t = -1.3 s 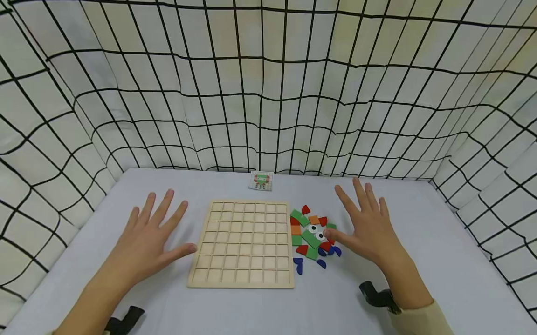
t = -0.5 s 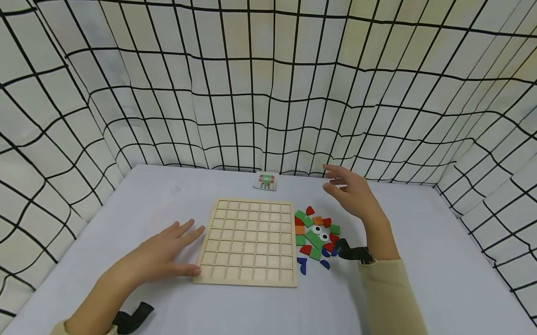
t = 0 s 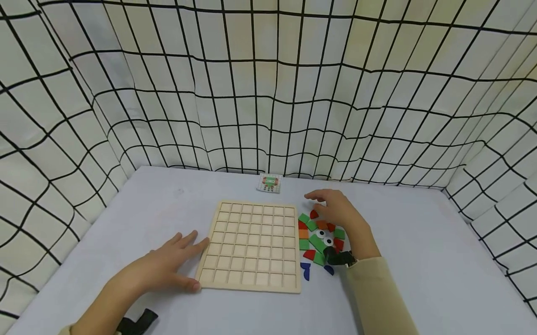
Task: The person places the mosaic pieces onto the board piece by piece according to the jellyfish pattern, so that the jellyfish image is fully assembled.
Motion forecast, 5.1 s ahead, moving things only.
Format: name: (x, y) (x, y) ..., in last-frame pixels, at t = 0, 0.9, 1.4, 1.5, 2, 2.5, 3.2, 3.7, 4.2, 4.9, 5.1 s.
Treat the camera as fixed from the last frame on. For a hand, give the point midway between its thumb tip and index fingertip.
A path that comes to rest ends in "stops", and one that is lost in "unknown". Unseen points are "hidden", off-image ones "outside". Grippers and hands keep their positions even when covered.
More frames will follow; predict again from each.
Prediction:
red quarter-circle mosaic piece: (314, 215) (313, 215) (311, 213) (308, 210) (284, 211) (281, 219) stops
right hand: (299, 200) (299, 211) (300, 212) (297, 210) (277, 209) (273, 218) (269, 220) (268, 221) (271, 216) (295, 208) (293, 213)

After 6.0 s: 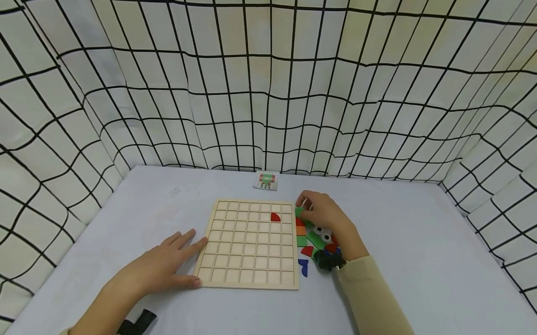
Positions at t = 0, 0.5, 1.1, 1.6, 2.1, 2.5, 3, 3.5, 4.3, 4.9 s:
green square mosaic piece: (299, 212) (282, 211) (275, 225) (268, 219) (264, 217) stops
right hand: (289, 210) (274, 210) (266, 218) (264, 220) (263, 222) (261, 222) (268, 212) (292, 209) (299, 222) (300, 220)

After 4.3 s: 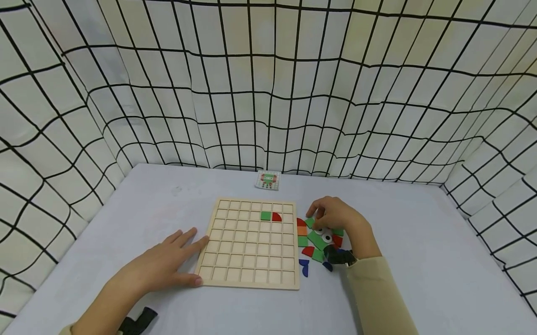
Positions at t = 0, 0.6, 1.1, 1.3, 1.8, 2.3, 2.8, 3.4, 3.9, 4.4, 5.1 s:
green square mosaic piece: (310, 222) (310, 220) (291, 208) (280, 206) (262, 214) (251, 214) stops
right hand: (300, 223) (302, 220) (283, 207) (271, 205) (252, 211) (242, 210) (244, 212) (246, 212) (273, 203) (310, 209) (328, 223)

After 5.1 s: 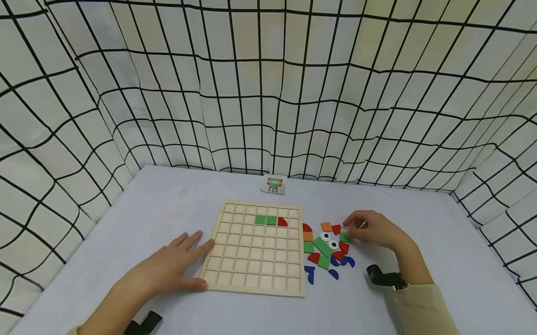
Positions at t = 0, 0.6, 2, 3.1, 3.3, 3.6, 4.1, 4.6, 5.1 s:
green square mosaic piece: (345, 237) (344, 237) (344, 231) (316, 232) (307, 229) (293, 227) (270, 222) (257, 217) (248, 217)
right hand: (334, 229) (336, 236) (333, 227) (304, 228) (296, 225) (282, 222) (261, 219) (247, 213) (240, 216)

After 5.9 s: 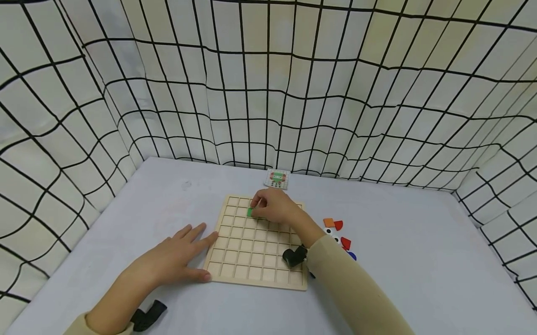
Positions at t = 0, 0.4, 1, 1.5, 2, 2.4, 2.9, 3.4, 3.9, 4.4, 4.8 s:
red quarter-circle mosaic piece: (339, 225) (339, 225) (339, 225) (339, 225) (339, 225) (339, 225) (339, 225) (341, 225) (341, 220) (326, 217) (308, 212)
right hand: (242, 209) (253, 205) (292, 210) (313, 207) (324, 206) (327, 210) (326, 218) (327, 226) (325, 219) (312, 216) (297, 210)

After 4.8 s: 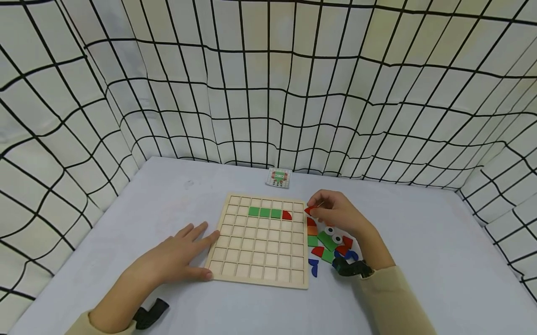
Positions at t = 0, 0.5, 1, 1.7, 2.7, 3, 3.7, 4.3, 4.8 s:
red quarter-circle mosaic piece: (310, 210) (280, 207) (257, 208) (241, 211) stops
right hand: (298, 209) (271, 205) (247, 205) (231, 209) (247, 206) (274, 199) (315, 203) (320, 215) (320, 221)

